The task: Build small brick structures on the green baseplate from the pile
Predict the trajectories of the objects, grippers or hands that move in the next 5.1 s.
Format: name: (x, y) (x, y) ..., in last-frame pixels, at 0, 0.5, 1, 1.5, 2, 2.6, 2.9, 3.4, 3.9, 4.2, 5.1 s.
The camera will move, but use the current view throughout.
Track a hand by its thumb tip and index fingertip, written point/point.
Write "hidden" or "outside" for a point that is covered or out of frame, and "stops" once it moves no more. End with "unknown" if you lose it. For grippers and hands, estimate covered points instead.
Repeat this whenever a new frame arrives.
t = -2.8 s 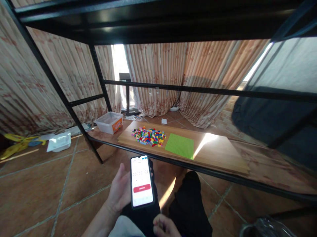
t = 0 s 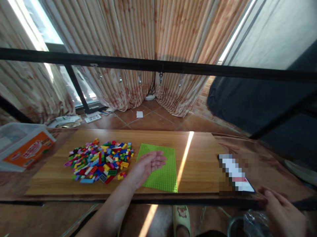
long red brick: hidden hidden hidden hidden hidden (99, 159) (101, 158) (100, 153) (126, 152) (129, 153) hidden
left hand: (156, 153)/(163, 154) (131, 143)/(135, 144) (125, 142)/(127, 143) (108, 141)/(109, 140) (85, 145)/(85, 143) (99, 153)/(98, 149) (104, 164)/(104, 152) (102, 158)/(105, 154) (128, 156)/(131, 149) (135, 153)/(137, 153) (131, 154)/(132, 158)
right hand: (259, 186)/(254, 185) (154, 168)/(154, 156) (153, 165)/(154, 154) (154, 165)/(154, 155) (132, 167)/(130, 165) (128, 165)/(126, 164) (129, 165)/(127, 164) (130, 162)/(128, 161) (136, 152)/(136, 149) (136, 153)/(135, 152) (135, 155)/(133, 152)

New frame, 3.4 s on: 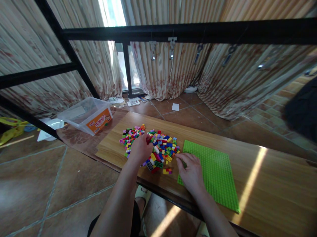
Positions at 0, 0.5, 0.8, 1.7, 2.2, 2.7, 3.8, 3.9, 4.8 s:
long red brick: (150, 140) (180, 148) (183, 150) hidden hidden hidden hidden (160, 143) (173, 149)
small yellow brick: hidden (191, 148) (190, 150) (189, 153) (188, 153) (191, 151) (179, 152) (178, 153) hidden
left hand: (150, 144)/(152, 141) (179, 152)/(184, 146) (189, 152)/(189, 152) (184, 151)/(183, 156) (186, 148)/(187, 153) (189, 149)/(188, 154) unknown
right hand: (178, 158)/(175, 157) (191, 151)/(189, 148) (191, 153)/(187, 150) (190, 155)/(186, 150) (188, 153)/(185, 148) (193, 154)/(191, 149) (186, 153)/(182, 150) (180, 154)/(176, 151) (179, 156)/(174, 152)

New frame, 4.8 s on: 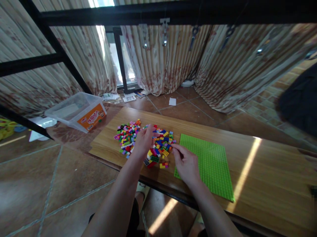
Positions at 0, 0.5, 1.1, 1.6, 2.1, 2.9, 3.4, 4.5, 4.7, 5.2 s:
long red brick: (168, 143) (177, 147) (163, 139) (153, 134) hidden hidden hidden hidden hidden hidden
small lime green brick: hidden (179, 141) (176, 144) (173, 146) (166, 146) hidden hidden hidden hidden hidden
long white brick: hidden hidden hidden hidden hidden hidden (175, 132) (167, 131) (160, 130) (167, 133)
small light blue brick: hidden hidden hidden hidden hidden hidden (176, 139) (178, 144) (171, 149) (171, 149)
left hand: (152, 125)/(158, 132) (180, 138)/(182, 130) (187, 141)/(190, 142) (160, 131)/(163, 134) (150, 136)/(152, 132) (159, 135)/(162, 133) (178, 133)/(177, 131) (169, 132)/(170, 132) (163, 131)/(163, 130) (157, 135)/(161, 129)
right hand: (174, 150)/(169, 146) (180, 147)/(181, 145) (187, 146)/(185, 146) (174, 148)/(172, 147) (167, 149)/(165, 146) (180, 147)/(174, 145) (181, 143)/(179, 140) (175, 148)/(174, 143) (171, 152)/(169, 144) (174, 151)/(170, 144)

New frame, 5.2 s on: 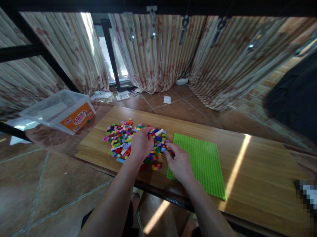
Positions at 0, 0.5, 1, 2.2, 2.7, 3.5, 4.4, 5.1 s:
gray brick: hidden hidden (137, 164) (137, 163) (167, 146) (180, 144) (170, 143) (173, 144)
left hand: (149, 135)/(154, 129) (139, 126)/(142, 122) (125, 124)/(126, 121) (127, 126)/(128, 122) (137, 125)/(137, 123) (140, 125)/(141, 123) (125, 132)/(127, 128) (141, 130)/(141, 125)
right hand: (167, 152)/(163, 145) (170, 149)/(166, 145) (143, 172)/(143, 163) (141, 166)/(139, 163) (168, 151)/(169, 147) (182, 146)/(182, 144) (172, 146)/(172, 142) (175, 147)/(174, 142)

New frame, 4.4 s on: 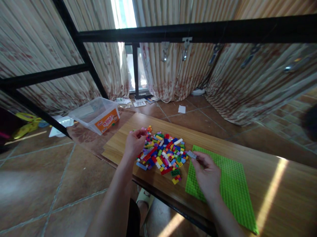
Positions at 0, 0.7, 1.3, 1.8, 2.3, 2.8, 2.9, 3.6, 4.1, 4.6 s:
gray brick: (191, 155) (193, 155) (218, 158) (222, 171) (221, 169) (222, 167) (221, 167) (223, 168) (221, 167) (220, 167)
yellow rectangular brick: hidden (158, 137) (171, 135) (207, 162) (211, 164) stops
left hand: (147, 138)/(149, 134) (161, 137)/(161, 133) (174, 138)/(175, 129) (204, 165)/(213, 154) (205, 165)/(217, 157) (207, 164)/(217, 156) (207, 164)/(216, 155) (207, 165)/(218, 156) stops
right hand: (193, 158)/(193, 153) (196, 159)/(195, 154) (220, 163)/(218, 158) (226, 175)/(221, 167) (225, 173)/(218, 168) (228, 173)/(219, 166) (228, 173)/(218, 166) (231, 170)/(224, 164) (225, 167)/(221, 165) (225, 169)/(219, 166)

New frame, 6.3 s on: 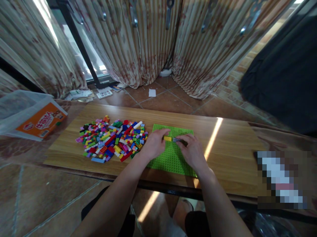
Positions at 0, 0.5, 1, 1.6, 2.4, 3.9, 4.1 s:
left hand: (162, 141)/(170, 131) (163, 141)/(169, 131) (165, 140)/(171, 134) (166, 140)/(172, 141) stops

